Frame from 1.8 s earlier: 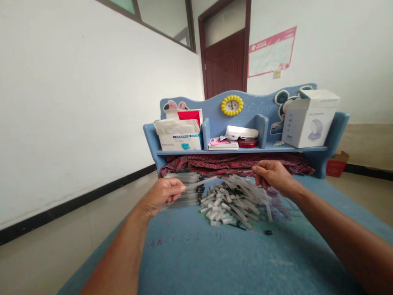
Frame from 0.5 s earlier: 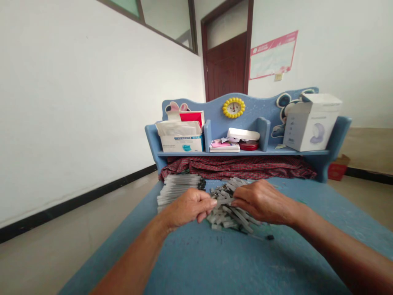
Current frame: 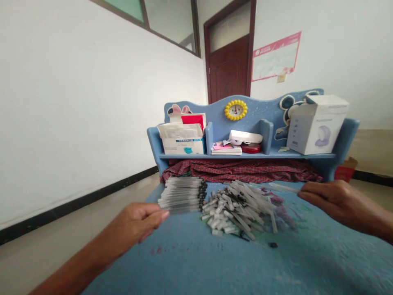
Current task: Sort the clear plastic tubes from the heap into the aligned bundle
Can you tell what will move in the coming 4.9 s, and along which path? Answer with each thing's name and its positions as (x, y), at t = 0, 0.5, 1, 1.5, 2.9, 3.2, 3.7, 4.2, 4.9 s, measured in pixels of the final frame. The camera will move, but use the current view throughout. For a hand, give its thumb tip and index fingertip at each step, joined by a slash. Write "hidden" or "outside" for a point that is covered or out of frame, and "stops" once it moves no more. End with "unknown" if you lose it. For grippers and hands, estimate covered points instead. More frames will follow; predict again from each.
clear plastic pen tube: (285, 188) (239, 186) hidden hidden hidden hidden hidden hidden hidden
clear plastic pen tube: hidden hidden hidden hidden (218, 210) (222, 219) (228, 209) (228, 201) (229, 202)
left hand: (183, 215)/(167, 233) (214, 211)/(211, 208) (185, 207)/(185, 210) (182, 214)/(185, 216) (202, 220)/(205, 224) (213, 224)/(214, 230) (215, 220)/(215, 224) (211, 208)/(205, 221) (211, 208)/(204, 222)
right hand: (287, 198)/(294, 209) (245, 190)/(248, 192) (239, 192)/(246, 195) (235, 198)/(242, 203) (235, 205)/(243, 217) (231, 206)/(245, 222) (240, 193)/(254, 209) (246, 191)/(253, 202) (245, 192)/(253, 204)

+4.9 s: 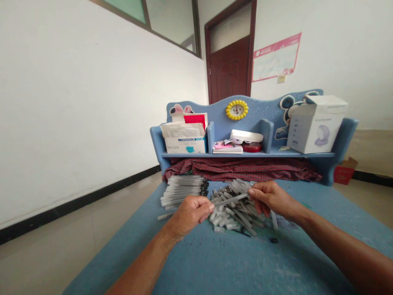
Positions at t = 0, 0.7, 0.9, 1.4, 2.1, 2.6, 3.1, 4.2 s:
clear plastic pen tube: (231, 200) (231, 200) (231, 199) (231, 199) (231, 199) (230, 198) (229, 199) (214, 193)
left hand: (214, 206)/(207, 219) (215, 206)/(207, 218) (215, 205)/(207, 218) (215, 206)/(207, 219) (215, 206)/(205, 219) (213, 204)/(210, 217) (215, 205)/(211, 216) (204, 199)/(200, 209)
right hand: (247, 190)/(255, 203) (247, 192)/(251, 196) (247, 188)/(250, 196) (247, 188)/(251, 200) (247, 193)/(249, 196) (249, 190)/(254, 194) (249, 189)/(251, 197) (259, 187)/(261, 193)

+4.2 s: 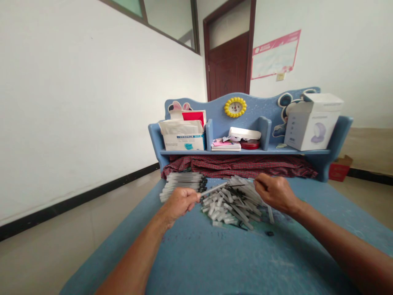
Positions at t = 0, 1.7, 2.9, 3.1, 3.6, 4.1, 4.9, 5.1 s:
clear plastic pen tube: (212, 189) (286, 189) (239, 185) hidden hidden hidden hidden hidden
clear plastic pen tube: hidden hidden hidden (190, 201) (232, 192) stops
left hand: (202, 195)/(198, 204) (186, 222)/(171, 243) (176, 212)/(177, 216) (179, 208)/(180, 213) (223, 200)/(225, 203) (218, 200)/(217, 208) (217, 196)/(214, 207) (216, 195)/(212, 207)
right hand: (256, 183)/(258, 189) (290, 198)/(297, 209) (248, 184)/(253, 191) (245, 183)/(250, 190) (238, 181)/(246, 193) (239, 181)/(245, 194) (243, 188)/(247, 191) (243, 180)/(248, 192)

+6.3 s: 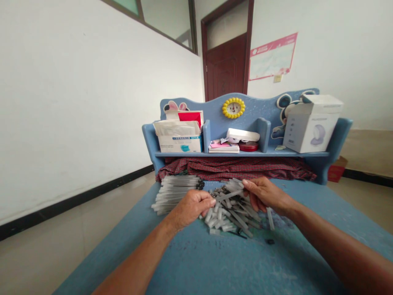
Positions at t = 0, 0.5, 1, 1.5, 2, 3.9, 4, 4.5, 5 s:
clear plastic pen tube: (230, 195) (229, 196) (227, 196) (227, 197) (196, 185) (257, 190) (247, 186) hidden hidden
left hand: (216, 201)/(210, 212) (216, 202)/(210, 213) (215, 201)/(210, 212) (214, 202)/(207, 213) (189, 190)/(183, 198) (209, 211)/(202, 221) (222, 210)/(218, 212) (180, 203)/(180, 206) (168, 214)/(171, 215)
right hand: (241, 183)/(246, 197) (240, 187)/(247, 196) (243, 196)/(244, 195) (242, 192)/(245, 197) (252, 184)/(253, 188) (267, 190)/(274, 197) (257, 189)/(263, 195) (249, 189)/(257, 195) (241, 194)/(248, 201)

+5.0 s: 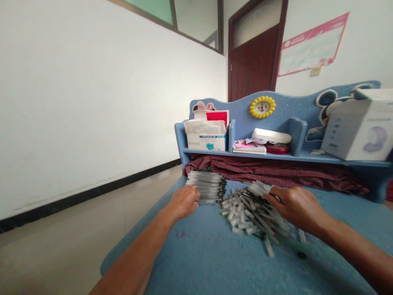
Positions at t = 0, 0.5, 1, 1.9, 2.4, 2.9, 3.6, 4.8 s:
clear plastic pen tube: hidden (246, 195) (248, 193) (250, 194) (249, 192) (249, 193) (249, 194) (233, 191)
left hand: (193, 203)/(196, 204) (234, 202)/(233, 203) (233, 197)/(233, 203) (234, 197)/(233, 205) (235, 196)/(232, 204) (236, 197)/(232, 205) (236, 197)/(231, 207) (225, 193)/(215, 201)
right hand: (267, 195)/(274, 203) (261, 189)/(268, 205) (265, 189)/(270, 200) (264, 188)/(270, 196) (264, 188)/(262, 190) (265, 188)/(267, 195) (266, 190)/(270, 187) (275, 191)/(273, 193)

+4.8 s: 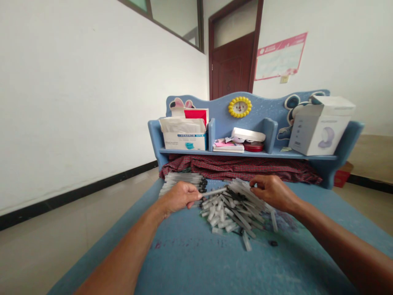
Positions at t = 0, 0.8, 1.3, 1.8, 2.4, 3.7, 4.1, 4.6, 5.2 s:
clear plastic pen tube: (212, 193) (226, 208) (243, 223) (302, 207) (238, 189) hidden hidden hidden hidden
left hand: (204, 196)/(194, 206) (222, 208)/(215, 220) (235, 223)/(216, 236) (199, 214)/(182, 231) (219, 206)/(213, 207) (225, 198)/(226, 199) (213, 196)/(212, 203) (215, 196)/(211, 207) (215, 195)/(210, 204)
right hand: (252, 189)/(250, 191) (235, 210)/(239, 211) (258, 231)/(268, 236) (309, 218)/(316, 226) (244, 193)/(251, 195) (242, 183)/(249, 194) (244, 185)/(252, 197) (248, 192)/(254, 202) (247, 197)/(253, 203)

